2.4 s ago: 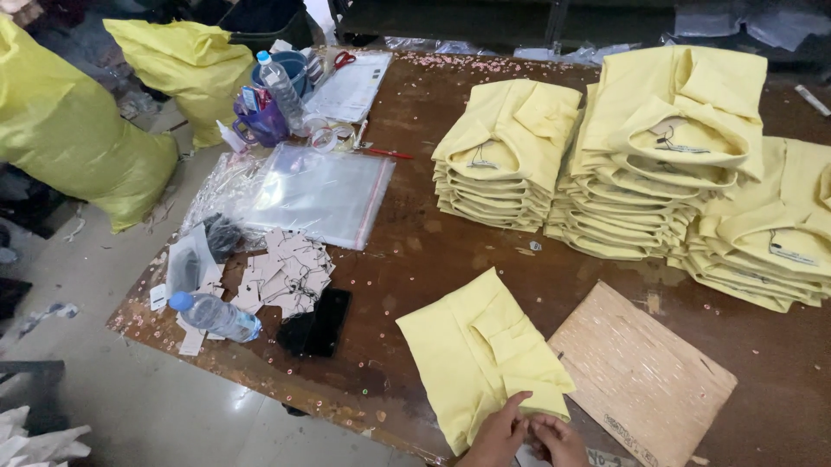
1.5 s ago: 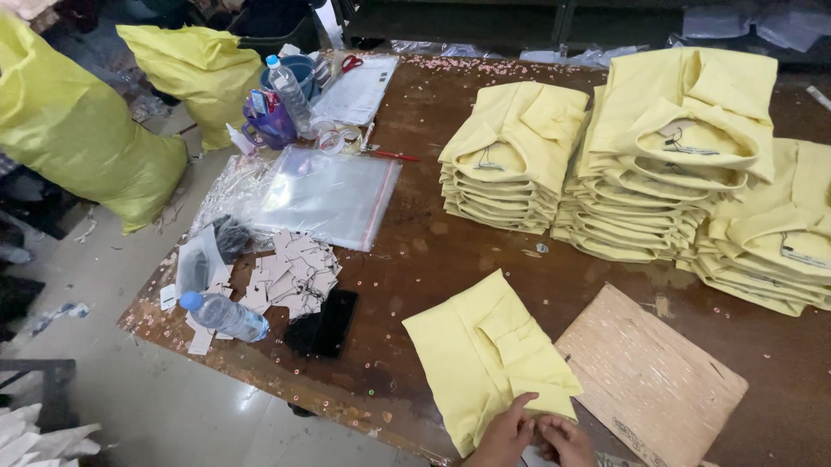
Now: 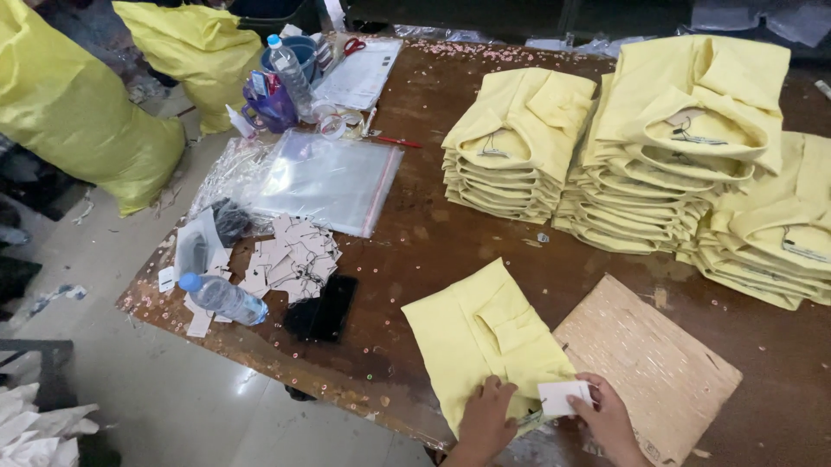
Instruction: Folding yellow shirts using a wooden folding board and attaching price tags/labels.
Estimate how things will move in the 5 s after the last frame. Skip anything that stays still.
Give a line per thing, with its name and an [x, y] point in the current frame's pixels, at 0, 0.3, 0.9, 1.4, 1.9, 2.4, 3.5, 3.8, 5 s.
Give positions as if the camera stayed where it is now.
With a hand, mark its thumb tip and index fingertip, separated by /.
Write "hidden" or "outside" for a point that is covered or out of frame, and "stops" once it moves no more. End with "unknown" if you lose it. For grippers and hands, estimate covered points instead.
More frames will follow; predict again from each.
yellow shirt: [483, 340] [483, 340] [480, 346] [477, 337] [484, 300] [559, 354] [827, 200] stops
paper price tag: [564, 398] [540, 416] [501, 371] [489, 368] [475, 325] [550, 378] outside stops
left hand: [513, 421]/[515, 391] [510, 428]/[518, 394] [475, 398]/[467, 378] [451, 369]/[445, 369] [446, 312]/[427, 301] [531, 349]/[522, 331] [827, 215]/[784, 192] [707, 347]/[702, 320] outside
right hand: [570, 401]/[573, 383] [546, 399]/[544, 399] [537, 352]/[544, 329] [519, 333]/[524, 336] [523, 322]/[530, 316] [620, 374]/[623, 376] outside [821, 386]/[816, 380] outside

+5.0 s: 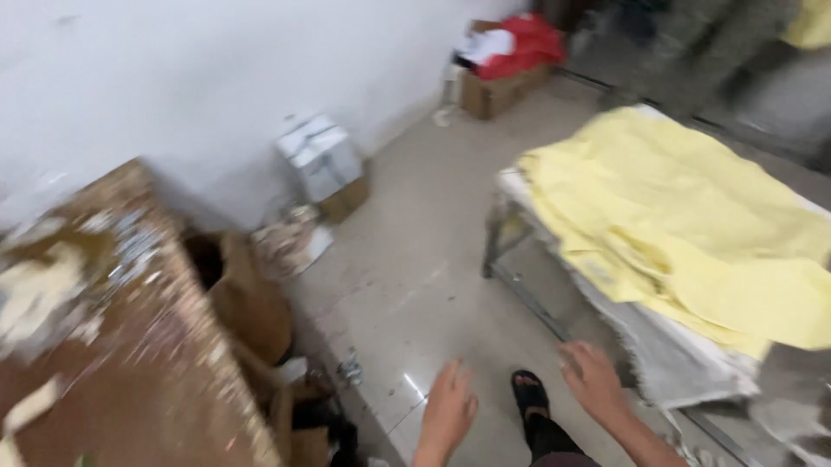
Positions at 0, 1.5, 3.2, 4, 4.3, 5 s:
yellow shirt: [682, 221] [470, 350] outside outside stops
left hand: [474, 401]/[473, 374] outside outside outside outside outside
right hand: [563, 370]/[561, 357] [524, 384]/[514, 370] outside outside outside unknown

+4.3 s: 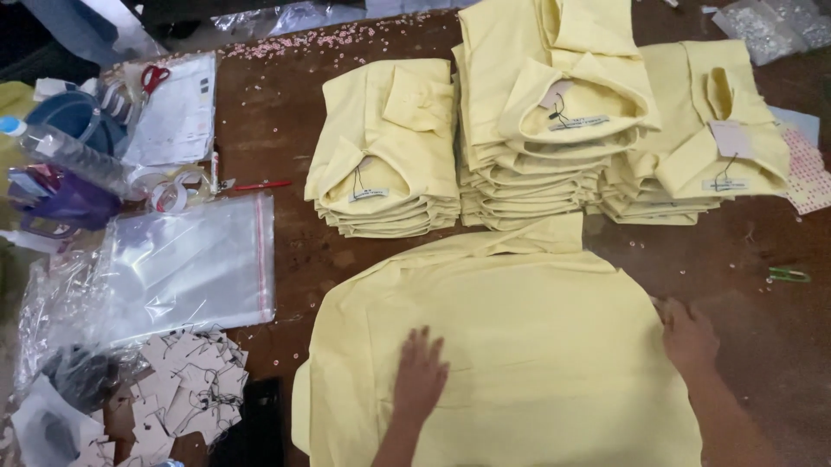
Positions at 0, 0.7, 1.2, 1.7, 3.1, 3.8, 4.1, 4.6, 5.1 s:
wooden folding board: [660, 309] [564, 360] [487, 402] [367, 406] [363, 365] stops
yellow shirt: [500, 357] [500, 357] [500, 357] [500, 357] [500, 357] [500, 357] [500, 357] [510, 423] [504, 381]
left hand: [447, 368]/[443, 343] [485, 398]/[484, 375] outside [263, 441]/[245, 419] outside/[365, 434] outside outside outside outside/[303, 443]

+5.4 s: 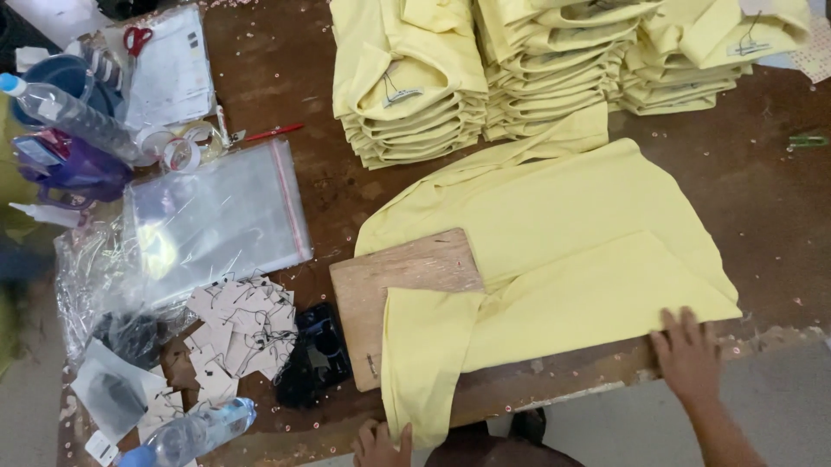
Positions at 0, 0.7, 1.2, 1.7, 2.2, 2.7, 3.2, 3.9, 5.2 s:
yellow shirt: [545, 259] [557, 271] [550, 269] [545, 263] [544, 278] [543, 287] [547, 292] [541, 279] [539, 296]
left hand: [408, 423]/[388, 427] [473, 323]/[471, 316] [411, 335]/[407, 325] [400, 210]/[381, 196] [402, 262]/[402, 281] [396, 302]/[399, 302] [414, 269]/[398, 254] [418, 282]/[411, 280] [420, 350]/[409, 326]
right hand: [654, 333]/[666, 312] [552, 259]/[538, 235] [679, 276]/[646, 265] [612, 147]/[612, 138] [672, 224]/[668, 214] [699, 259]/[694, 254] [636, 238]/[637, 218] [528, 165]/[540, 172] [494, 309]/[494, 306]

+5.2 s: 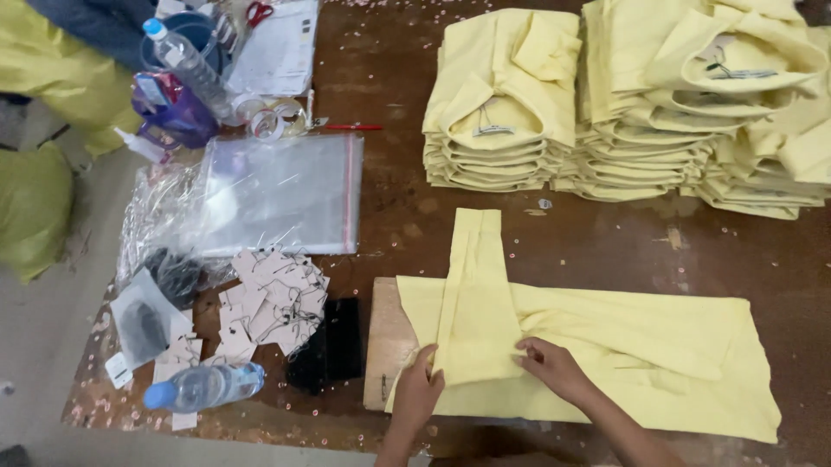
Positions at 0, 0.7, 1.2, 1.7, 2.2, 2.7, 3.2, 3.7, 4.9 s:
wooden folding board: [386, 340] [386, 340] [386, 340] [386, 340] [386, 340] [386, 340] [386, 340] [386, 340] [578, 383]
yellow shirt: [571, 353] [583, 350] [620, 350] [605, 349] [596, 350] [573, 357] [571, 354] [511, 350] [506, 353]
left hand: [442, 369]/[436, 343] [557, 345]/[546, 344] [647, 364]/[632, 338] [792, 443]/[783, 404] [790, 444]/[791, 407] [692, 432]/[704, 438] [692, 433]/[676, 432] [552, 418]/[544, 403] outside
right hand: [523, 352]/[522, 349] [635, 372]/[649, 378] [730, 330]/[738, 301] [752, 316]/[755, 316] [752, 299]/[767, 316] [703, 328]/[680, 319] [727, 381]/[703, 370] [518, 351]/[526, 349] [541, 307]/[535, 313]

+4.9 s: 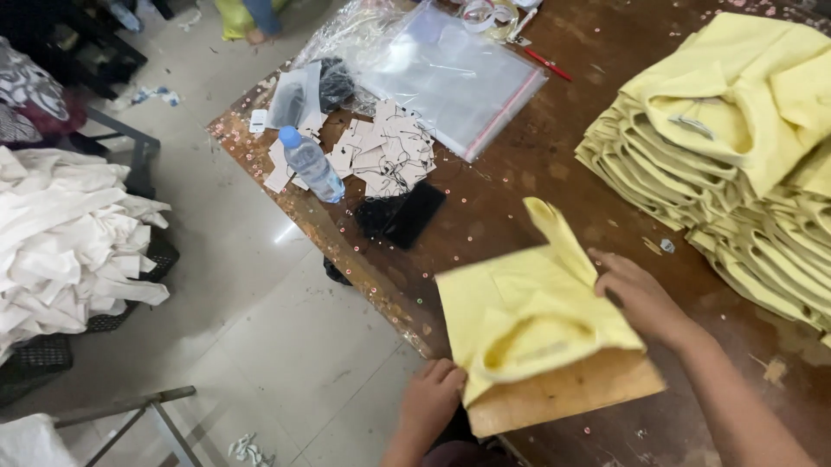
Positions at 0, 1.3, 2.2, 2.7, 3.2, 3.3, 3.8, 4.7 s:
wooden folding board: [565, 392] [537, 392] [687, 429] [708, 427] stops
yellow shirt: [532, 311] [524, 327] [515, 302] [506, 299] [502, 273] stops
paper price tag: hidden hidden hidden hidden hidden hidden [402, 110] [491, 315]
left hand: [455, 379]/[456, 383] [473, 379]/[473, 370] [497, 370]/[495, 374] [475, 358]/[471, 362] [423, 233]/[416, 239] [412, 181]/[410, 180] [415, 136]/[419, 132] [496, 318]/[478, 320]
right hand: [599, 291]/[588, 295] [620, 403]/[604, 404] outside [494, 368]/[492, 335] [434, 286]/[447, 263] [436, 281]/[447, 260] [446, 284]/[456, 264] [540, 355]/[530, 359]

